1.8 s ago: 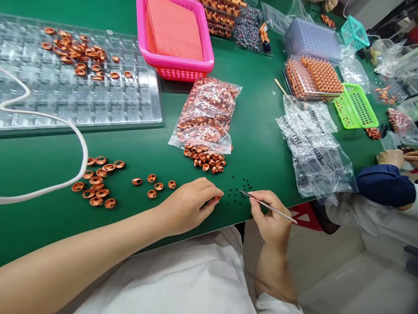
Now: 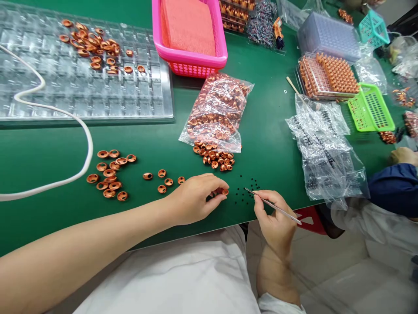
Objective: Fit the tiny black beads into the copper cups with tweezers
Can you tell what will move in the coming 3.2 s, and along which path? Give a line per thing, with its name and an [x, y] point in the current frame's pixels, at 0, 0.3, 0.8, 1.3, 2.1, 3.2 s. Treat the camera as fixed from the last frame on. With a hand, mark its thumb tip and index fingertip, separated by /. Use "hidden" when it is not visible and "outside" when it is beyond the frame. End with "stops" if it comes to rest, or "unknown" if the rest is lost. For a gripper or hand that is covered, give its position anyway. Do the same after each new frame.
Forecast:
metal tweezers: [273, 206] [271, 217] [259, 214] [258, 216] stops
right hand: [258, 198]/[257, 197] [250, 206]/[252, 206] [241, 206]/[240, 205] [239, 207]/[239, 206] stops

